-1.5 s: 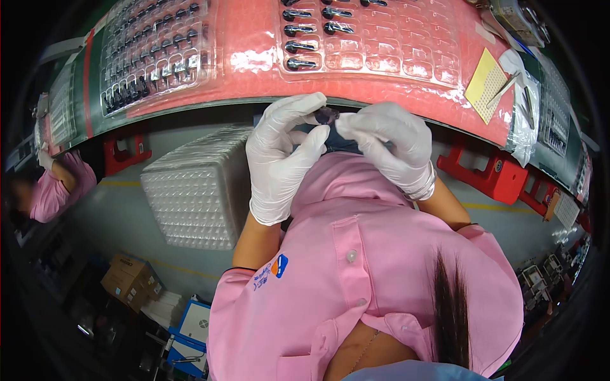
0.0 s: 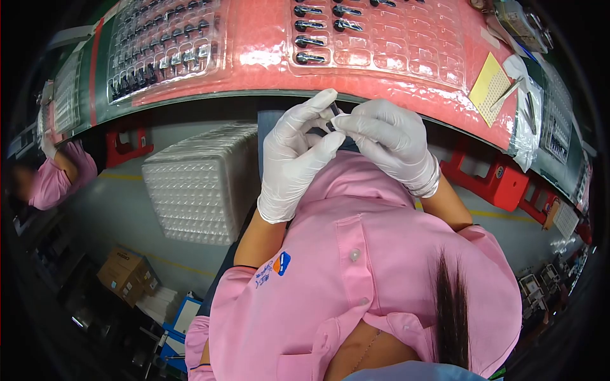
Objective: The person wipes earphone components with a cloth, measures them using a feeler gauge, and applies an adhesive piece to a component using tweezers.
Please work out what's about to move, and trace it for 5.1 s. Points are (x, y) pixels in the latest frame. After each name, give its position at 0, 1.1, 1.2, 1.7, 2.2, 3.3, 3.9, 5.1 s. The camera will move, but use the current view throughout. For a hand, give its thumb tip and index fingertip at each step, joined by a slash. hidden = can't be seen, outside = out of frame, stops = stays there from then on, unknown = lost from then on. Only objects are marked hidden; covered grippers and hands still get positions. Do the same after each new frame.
dark blue earbud: (334, 114) (330, 123) (330, 124) (330, 125) (324, 123) (325, 127) (333, 126) (327, 127)
small white cloth: (341, 124) (359, 120) (361, 121) (360, 124) (360, 116) (359, 124) (366, 125) (358, 135)
left hand: (338, 136)/(324, 91) (325, 139)/(310, 89) (323, 137)/(315, 93) (325, 142)/(307, 97) (324, 138)/(311, 110) (322, 145)/(313, 118) (330, 146)/(316, 107) (323, 139)/(309, 102)
right hand: (359, 130)/(341, 118) (352, 128)/(344, 110) (351, 130)/(344, 110) (352, 134)/(344, 116) (361, 123)/(354, 104) (351, 131)/(345, 116) (351, 132)/(344, 117) (345, 141)/(338, 124)

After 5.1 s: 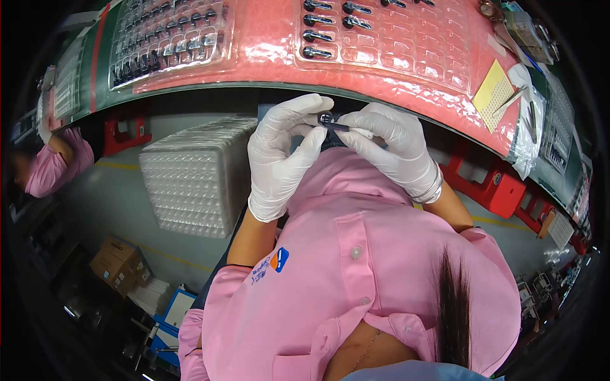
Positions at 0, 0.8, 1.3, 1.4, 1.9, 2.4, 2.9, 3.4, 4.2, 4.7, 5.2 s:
dark blue earbud: (331, 122) (321, 124) (318, 118) (313, 116) (321, 118) (317, 122) (310, 117) (290, 114) (296, 127) (317, 126) (324, 127)
small white cloth: (361, 132) (350, 141) (332, 122) (331, 118) (349, 131) (327, 116) (321, 123) (334, 111) (318, 116) (340, 143) (348, 125)
left hand: (327, 134)/(315, 96) (314, 131)/(308, 99) (317, 130)/(307, 101) (308, 128)/(300, 101) (317, 131)/(309, 97) (316, 131)/(306, 92) (308, 130)/(300, 96) (276, 119)/(301, 98) (283, 135)/(300, 102) (304, 130)/(306, 107) (316, 146)/(295, 101)
right hand: (349, 138)/(342, 120) (342, 139)/(334, 126) (344, 130)/(337, 114) (341, 121)/(334, 105) (340, 135)/(336, 119) (338, 122)/(326, 111) (333, 128)/(322, 119) (341, 120)/(337, 105) (333, 121)/(323, 112) (334, 144)/(329, 132) (333, 134)/(328, 117)

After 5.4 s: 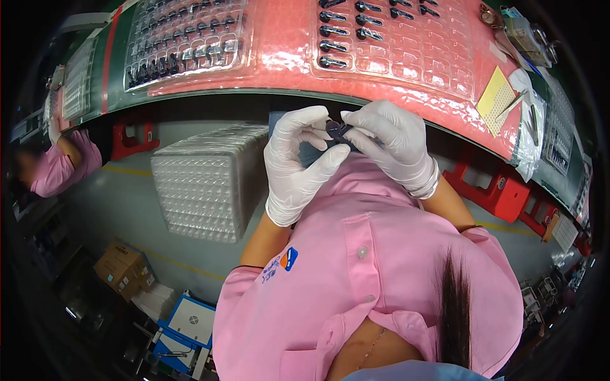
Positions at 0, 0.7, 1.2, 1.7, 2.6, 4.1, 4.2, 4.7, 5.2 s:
dark blue earbud: (338, 130) (339, 122) (340, 116) (250, 82) (379, 127) (412, 115) (413, 117) (409, 116) (406, 120)
small white cloth: (364, 132) (341, 124) (380, 110) (385, 103) (419, 120) (439, 146) (440, 146) (441, 146) (423, 148)
left hand: (342, 148)/(321, 109) (338, 138)/(322, 98) (338, 127)/(320, 85) (239, 94)/(234, 76) (399, 133)/(392, 110) (415, 109)/(421, 99) (416, 112)/(420, 99) (416, 118)/(417, 98) (397, 120)/(407, 102)
right hand: (353, 131)/(349, 116) (356, 131)/(346, 118) (387, 115)/(383, 101) (390, 106)/(387, 93) (426, 133)/(424, 122) (441, 129)/(434, 129) (441, 130)/(434, 130) (440, 132)/(434, 126) (416, 130)/(406, 117)

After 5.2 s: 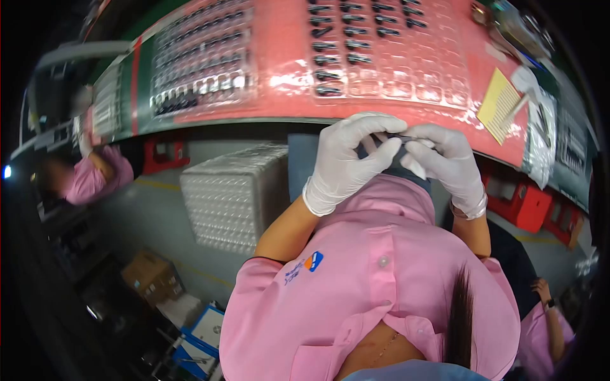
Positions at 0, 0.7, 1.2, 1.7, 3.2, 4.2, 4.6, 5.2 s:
dark blue earbud: (400, 138) (200, 90) (205, 92) (205, 92) hidden hidden hidden hidden
small white cloth: (414, 164) (486, 121) (499, 116) hidden hidden (499, 121) stops
left hand: (385, 140)/(391, 122) (203, 98)/(186, 91) (291, 245)/(292, 242) (315, 240)/(317, 234) (309, 270)/(307, 259) (307, 189)/(306, 186) (248, 243)/(254, 245) (270, 242)/(262, 213)
right hand: (405, 148)/(397, 136) (493, 109)/(489, 104) (507, 112)/(508, 102) (216, 93)/(195, 93) (303, 229)/(301, 225) (344, 198)/(333, 184) (344, 175)/(340, 171) (321, 215)/(304, 211)

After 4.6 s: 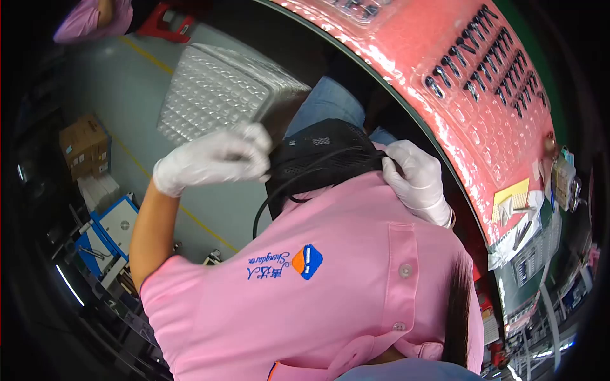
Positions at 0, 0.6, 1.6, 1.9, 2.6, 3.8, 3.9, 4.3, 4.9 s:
left hand: (258, 171)/(259, 176) (285, 183)/(294, 146) (272, 159)/(272, 154) (269, 168)/(266, 161) (263, 172)/(269, 161) (257, 176)/(267, 171) (260, 177)/(275, 170) (267, 197)/(284, 175) (274, 203)/(292, 169)
right hand: (388, 161)/(388, 155) (352, 185)/(342, 173) (326, 180)/(302, 173) (337, 196)/(313, 187) (337, 196)/(315, 187) (354, 179)/(354, 152) (355, 185)/(349, 163) (329, 153)/(321, 140) (306, 152)/(302, 143)

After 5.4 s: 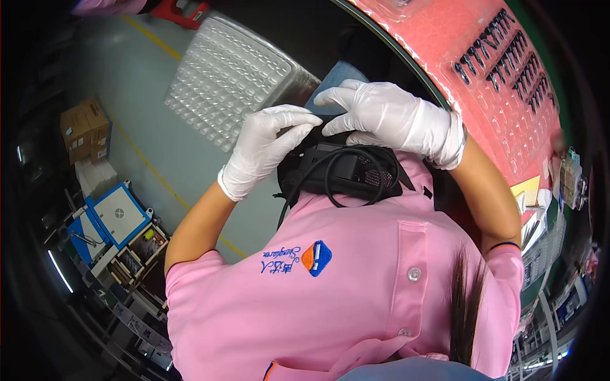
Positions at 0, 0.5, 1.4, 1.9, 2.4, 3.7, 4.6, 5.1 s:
left hand: (309, 130)/(315, 121) (308, 126)/(314, 116) (304, 128)/(317, 133) (312, 149)/(327, 138) (316, 133)/(333, 127) (328, 165)/(330, 126) (351, 143)/(353, 120) (334, 135)/(337, 116)
right hand: (347, 127)/(335, 119) (353, 128)/(351, 123) (344, 148)/(318, 124) (342, 143)/(322, 117) (347, 151)/(324, 130) (346, 112)/(341, 112) (349, 111)/(346, 105) (352, 107)/(350, 98)

